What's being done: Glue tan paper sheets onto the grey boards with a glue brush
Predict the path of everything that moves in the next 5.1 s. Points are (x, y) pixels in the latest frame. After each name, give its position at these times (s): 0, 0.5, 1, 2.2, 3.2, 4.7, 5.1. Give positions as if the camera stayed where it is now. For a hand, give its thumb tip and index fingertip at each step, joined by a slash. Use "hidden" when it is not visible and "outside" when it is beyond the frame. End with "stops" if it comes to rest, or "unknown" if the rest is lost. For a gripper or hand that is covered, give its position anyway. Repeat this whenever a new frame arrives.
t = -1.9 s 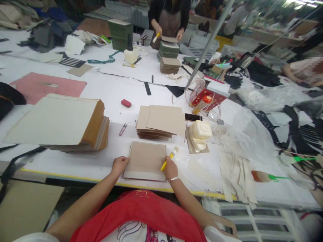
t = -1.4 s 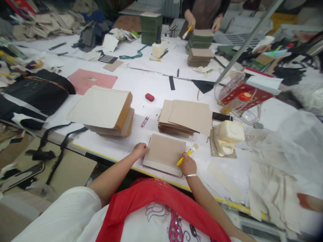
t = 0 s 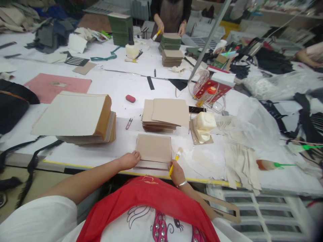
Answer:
yellow-handled glue brush: (176, 161) (179, 160) (177, 159) (174, 158) (173, 157) (174, 157) (177, 154)
left hand: (136, 160)/(140, 159) (134, 161)/(140, 159) (136, 160)/(140, 158) (140, 153)/(135, 156) (135, 157)/(133, 158) (136, 157)/(134, 159) (135, 157)/(133, 153)
right hand: (169, 165)/(170, 163) (174, 159)/(175, 159) (172, 159)/(174, 158) (171, 160)/(172, 158) (169, 159)/(171, 159) (170, 159)/(172, 158) (171, 157)/(173, 157)

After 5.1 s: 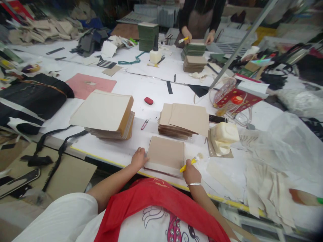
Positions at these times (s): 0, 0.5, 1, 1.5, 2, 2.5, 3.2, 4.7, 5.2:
yellow-handled glue brush: (191, 163) (165, 140) (192, 148) (166, 147) (213, 166) (209, 178) (210, 177) (216, 173) (199, 167)
cream fabric strip: (212, 179) (212, 179) (212, 179) (212, 179) (212, 179) (212, 179) (207, 182) (212, 176) (188, 160)
left hand: (148, 158)/(146, 154) (160, 163)/(164, 155) (161, 163)/(164, 156) (163, 164)/(166, 157) (163, 164)/(165, 158) (166, 167)/(169, 162) (203, 186)/(203, 180) (209, 169)/(205, 165) (183, 149)/(182, 152)
right hand: (184, 166)/(186, 165) (163, 138)/(161, 139) (190, 146)/(189, 147) (165, 149)/(164, 147) (208, 165)/(207, 159) (207, 182)/(204, 179) (208, 179)/(206, 175) (212, 172)/(213, 170) (192, 171)/(194, 166)

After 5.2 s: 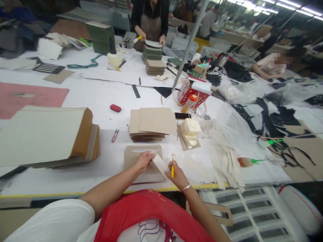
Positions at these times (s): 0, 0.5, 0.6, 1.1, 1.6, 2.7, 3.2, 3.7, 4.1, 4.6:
yellow-handled glue brush: (173, 167) (163, 148) (162, 147) (160, 146) (166, 147) (198, 164) (183, 166) (166, 167) (178, 162) (205, 153)
cream fabric strip: (160, 165) (142, 149) (141, 148) (141, 147) (143, 147) (144, 151) (144, 151) hidden hidden hidden
grey board: (38, 134) (38, 134) (38, 134) (38, 134) (38, 134) (38, 134) (29, 136) (141, 164) (145, 167) (147, 166)
left hand: (156, 153)/(156, 156) (129, 151)/(129, 149) (128, 150)/(128, 148) (127, 150)/(124, 146) (128, 150)/(128, 143) (147, 165)/(149, 156) (49, 164)/(56, 154) (153, 184)/(154, 181) (144, 184)/(149, 175) (144, 183)/(149, 175)
right hand: (168, 172)/(169, 167) (157, 149)/(160, 147) (156, 147)/(159, 146) (155, 147)/(157, 146) (160, 148)/(163, 145) (193, 173)/(189, 167) unknown

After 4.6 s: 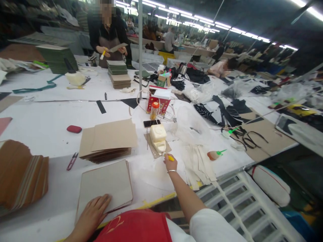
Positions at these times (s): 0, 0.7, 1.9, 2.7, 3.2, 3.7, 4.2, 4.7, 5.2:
yellow-handled glue brush: (169, 157) (167, 147) (122, 129) (131, 120) (145, 144) (128, 153) (124, 162) (125, 178) (127, 179)
tan paper sheet: (115, 135) (115, 135) (113, 135) (113, 137) (114, 135) (72, 124) (86, 157) (94, 180) (102, 184)
left hand: (104, 211)/(111, 198) (105, 210)/(111, 199) (113, 150)/(115, 148) (113, 150)/(115, 149) (115, 149)/(117, 148) (55, 149)/(57, 149) (63, 181)/(66, 174) (62, 204)/(66, 199) (67, 207)/(71, 214)
right hand: (167, 154)/(166, 155) (166, 145)/(169, 143) (119, 129)/(121, 130) (125, 119)/(127, 122) (142, 142)/(142, 141) (121, 151)/(124, 150) (115, 162)/(121, 159) (114, 181)/(121, 177) (119, 182)/(124, 179)

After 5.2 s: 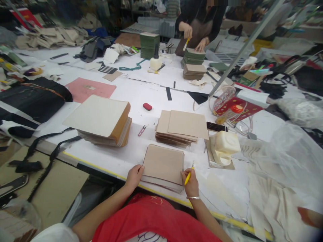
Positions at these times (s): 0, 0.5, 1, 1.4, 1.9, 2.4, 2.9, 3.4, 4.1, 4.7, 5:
yellow-handled glue brush: (189, 175) (191, 175) (189, 175) (190, 175) (191, 173) (188, 172) (188, 176) (180, 180) (186, 184) stops
left hand: (144, 167)/(143, 172) (146, 166)/(143, 173) (148, 166)/(143, 173) (149, 166)/(143, 172) (148, 166)/(144, 171) (148, 166)/(143, 171) (160, 181)/(163, 170) (156, 178)/(159, 172) (147, 175)/(147, 167) (143, 170)/(144, 165) (146, 166)/(144, 166)
right hand: (182, 173)/(186, 173) (184, 173)/(186, 172) (184, 173)/(187, 172) (185, 173)/(187, 171) (184, 171)/(187, 169) (184, 171)/(187, 168) (183, 176)/(185, 173) (175, 182)/(175, 177) (178, 183)/(183, 177) stops

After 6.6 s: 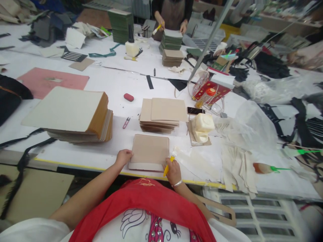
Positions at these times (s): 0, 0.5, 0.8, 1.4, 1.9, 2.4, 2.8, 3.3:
yellow-handled glue brush: (170, 163) (170, 164) (169, 164) (179, 159) (173, 168) (147, 138) (177, 144) (188, 161)
left hand: (134, 154)/(133, 154) (133, 154)/(132, 154) (132, 154)/(132, 153) (141, 154)/(142, 147) (151, 161)/(153, 154) stops
right hand: (166, 165)/(167, 160) (165, 165)/(166, 160) (165, 165)/(166, 160) (173, 160)/(174, 155) (171, 169)/(170, 163) (146, 135)/(144, 136) (175, 142)/(174, 143) (187, 161)/(186, 158)

